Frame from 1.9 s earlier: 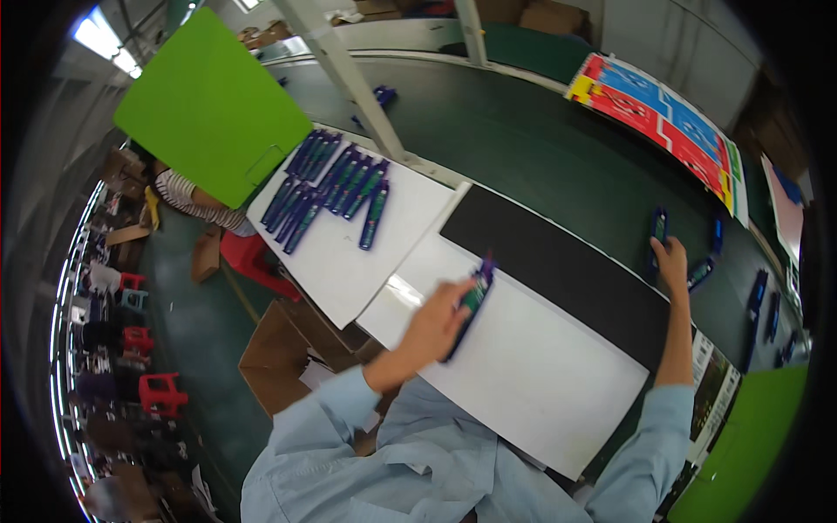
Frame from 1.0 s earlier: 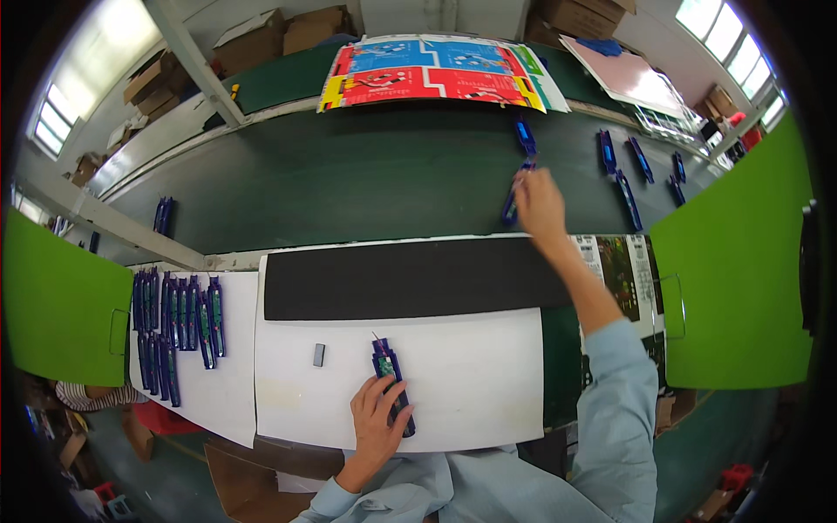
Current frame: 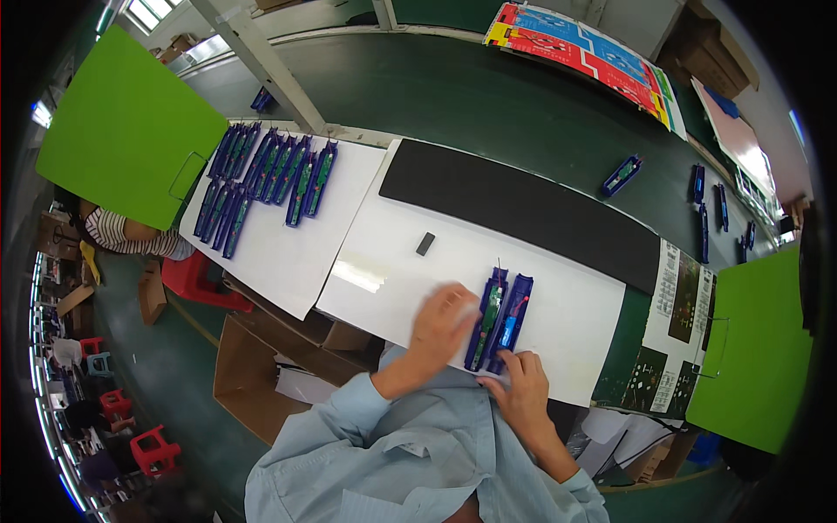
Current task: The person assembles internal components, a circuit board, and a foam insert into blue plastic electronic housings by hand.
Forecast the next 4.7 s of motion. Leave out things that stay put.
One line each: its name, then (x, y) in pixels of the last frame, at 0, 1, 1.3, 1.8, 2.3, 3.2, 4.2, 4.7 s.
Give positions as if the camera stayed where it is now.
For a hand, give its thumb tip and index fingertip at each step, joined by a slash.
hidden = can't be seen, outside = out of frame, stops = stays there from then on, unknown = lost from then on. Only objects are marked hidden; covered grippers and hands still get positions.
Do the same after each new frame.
blue housing with battery: (511, 323) (520, 317) (517, 317) (517, 316) (517, 318) (519, 328) (512, 342) (511, 346)
small black foam insert: (425, 243) (527, 337) (512, 338) (509, 339) (509, 338) hidden hidden hidden
left hand: (472, 318)/(473, 302) (501, 384)/(506, 361) (499, 381)/(509, 363) (499, 380)/(509, 363) (501, 382)/(510, 365) (502, 310)/(514, 299) (476, 353)/(485, 340) (483, 363)/(488, 351)
right hand: (485, 378)/(504, 354) (532, 333)/(532, 325) (516, 327)/(516, 323) (512, 329)/(513, 324) (522, 324)/(529, 316) (513, 327)/(516, 323) (502, 334)/(506, 331) (501, 342)/(502, 337)

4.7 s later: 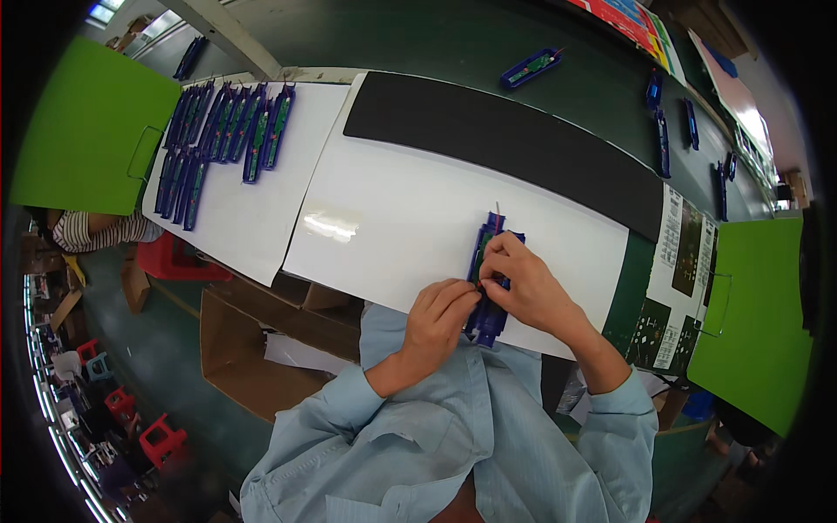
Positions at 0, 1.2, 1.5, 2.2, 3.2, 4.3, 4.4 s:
blue housing with circuit board: (484, 264) (469, 261) (468, 260) (471, 252) (533, 34) stops
blue housing with battery: (501, 290) (480, 288) (478, 285) (476, 260) (554, 47) stops
blue housing with circuit board: (531, 68) (531, 68) (531, 68) (531, 68) (468, 43) (465, 296) (465, 296)
blue housing with battery: (653, 88) (653, 88) (653, 88) (653, 88) (621, 62) (495, 286) (495, 286)
left hand: (470, 310)/(475, 297) (478, 339)/(478, 314) (478, 341)/(479, 315) (473, 342)/(476, 316) (456, 71)/(453, 48) (614, 239)/(636, 215) (613, 239)/(635, 216)
right hand: (489, 286)/(490, 281) (486, 286)/(488, 281) (487, 289)/(488, 282) (486, 302)/(491, 273) (607, 69)/(624, 62) (649, 195)/(656, 177) (648, 196)/(655, 178)

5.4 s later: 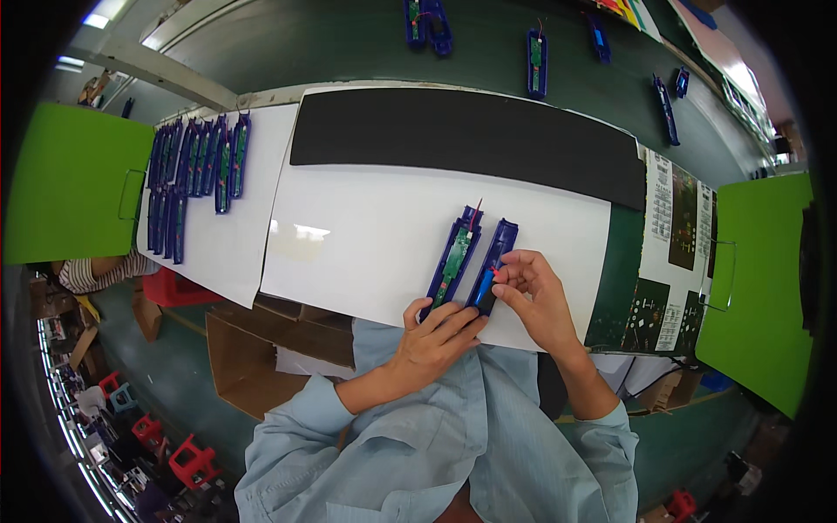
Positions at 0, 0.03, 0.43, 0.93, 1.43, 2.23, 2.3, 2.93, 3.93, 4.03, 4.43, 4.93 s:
blue housing with battery: (492, 268) (492, 269) (494, 270) (490, 270) (482, 283) (473, 282) (472, 281) (478, 283) (478, 284) (477, 285) (477, 289) (481, 282)
left hand: (472, 344)/(483, 321) (472, 344)/(483, 321) (474, 345)/(484, 323) (473, 347)/(482, 321) (459, 282)/(461, 270) (449, 294)/(450, 278) (453, 291)/(452, 276) (452, 305)/(451, 294) (461, 340)/(456, 316) stops
right hand: (495, 290)/(503, 261) (494, 290)/(502, 261) (490, 291)/(500, 264) (487, 276)/(484, 260) (477, 283)/(476, 274) (469, 279)/(470, 274) (471, 281)/(471, 275) (468, 286)/(471, 282) (467, 285)/(471, 283) (466, 287)/(470, 285) (467, 292)/(469, 287) (475, 327)/(491, 275)

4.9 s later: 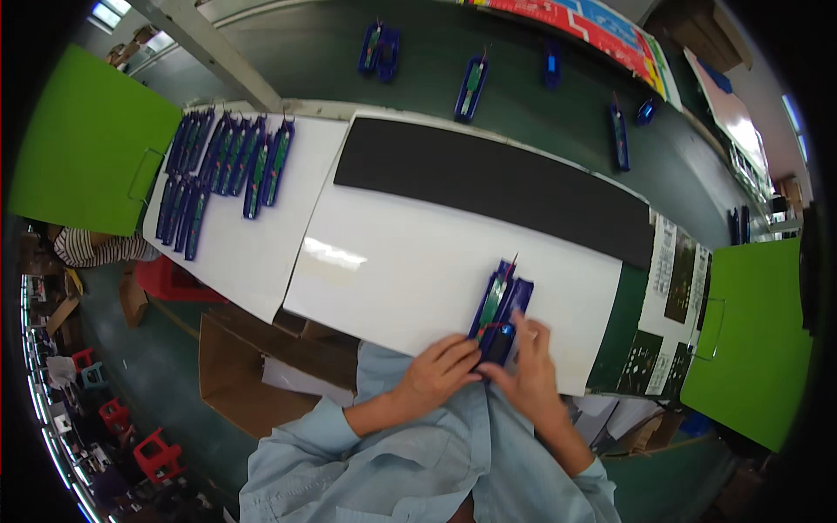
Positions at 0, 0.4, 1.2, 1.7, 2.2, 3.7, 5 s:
blue housing with circuit board: (492, 303) (515, 142) (478, 62) stops
blue housing with battery: (507, 324) (531, 171) (500, 78) stops
blue housing with circuit board: (471, 89) (471, 89) (449, 159) (457, 345) hidden (473, 301) (462, 302)
blue housing with battery: (552, 65) (552, 65) (547, 179) (482, 344) hidden (494, 315) (488, 316)
small black foam insert: hidden hidden hidden hidden (652, 233) (537, 325) (483, 341)
left hand: (476, 379)/(474, 356) (510, 217)/(505, 201) (443, 220)/(427, 220) (531, 294)/(532, 285) (608, 261)/(629, 244) (498, 344)/(501, 332) (472, 382)/(476, 362)
right hand: (489, 363)/(511, 317) (531, 197)/(528, 155) (529, 230)/(539, 210) (615, 252)/(618, 240) (644, 237)/(653, 217) (543, 318)/(553, 296) (486, 331)/(494, 316)

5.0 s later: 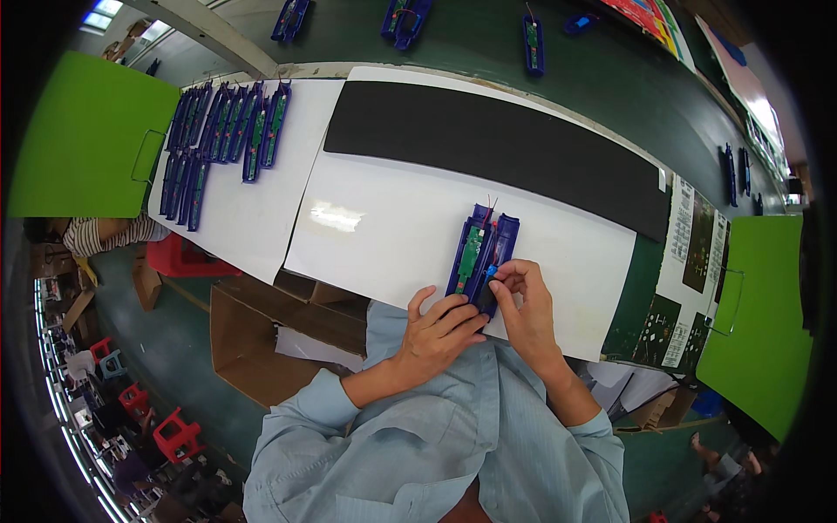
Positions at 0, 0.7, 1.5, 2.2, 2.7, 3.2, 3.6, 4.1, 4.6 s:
blue housing with circuit board: (468, 256) (465, 256) (465, 255) (464, 260) (464, 261) (466, 257) (465, 263) (502, 13) (502, 13)
blue housing with battery: (496, 271) (492, 283) (491, 285) (475, 297) (477, 297) (479, 292) (499, 286) (527, 30) (527, 30)
blue housing with circuit board: (534, 44) (534, 44) (534, 44) (534, 44) (534, 44) (534, 44) (534, 44) (434, 6) (434, 68)
blue housing with battery: (582, 24) (582, 24) (582, 24) (582, 24) (582, 24) (582, 24) (582, 24) (582, 24) (499, 76)
left hand: (479, 341)/(482, 319) (472, 285)/(481, 265) (457, 293)/(462, 278) (469, 332)/(466, 315) (473, 337)/(469, 316) (473, 336)/(469, 313) (478, 344)/(475, 330) (490, 66)/(483, 45) (442, 183)/(446, 158)
right hand: (493, 286)/(502, 271) (490, 268)/(498, 261) (478, 274)/(481, 266) (474, 282)/(474, 275) (475, 281)/(480, 277) (477, 286)/(479, 280) (499, 319)/(509, 270) (515, 21)/(529, 1) (501, 163)/(497, 137)

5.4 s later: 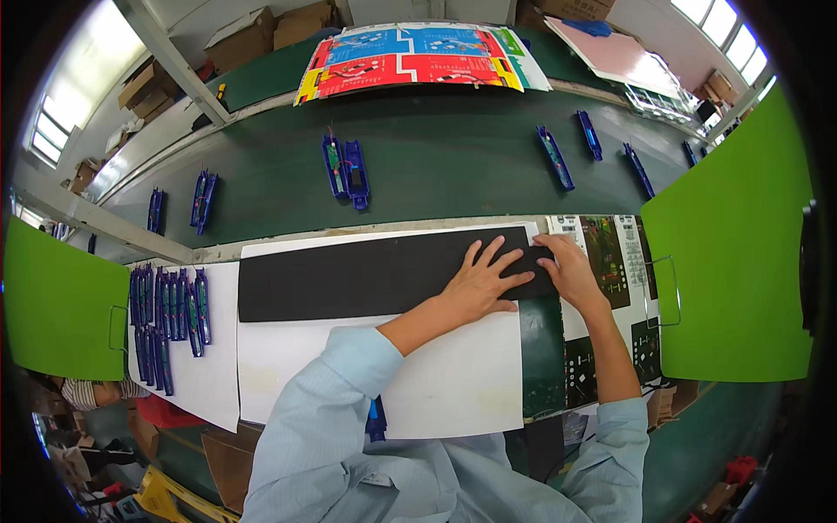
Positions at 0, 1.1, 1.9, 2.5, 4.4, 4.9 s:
blue housing with battery: (377, 417) (377, 417) (377, 417) (360, 397) (364, 400) (361, 407)
small black foam insert: hidden (540, 261) (404, 365) (383, 401) hidden hidden
long black foam sheet: (396, 275) (384, 263) (362, 273) stops
left hand: (513, 311)/(531, 276) (517, 303)/(530, 273) (285, 371)/(281, 368) (279, 387)/(269, 373) (353, 378)/(364, 366) (357, 385)/(359, 379)
right hand: (542, 259)/(538, 237) (540, 268)/(540, 254) (404, 359)/(406, 349) (383, 396)/(380, 392) (373, 388)/(373, 382) (373, 393)/(368, 380)

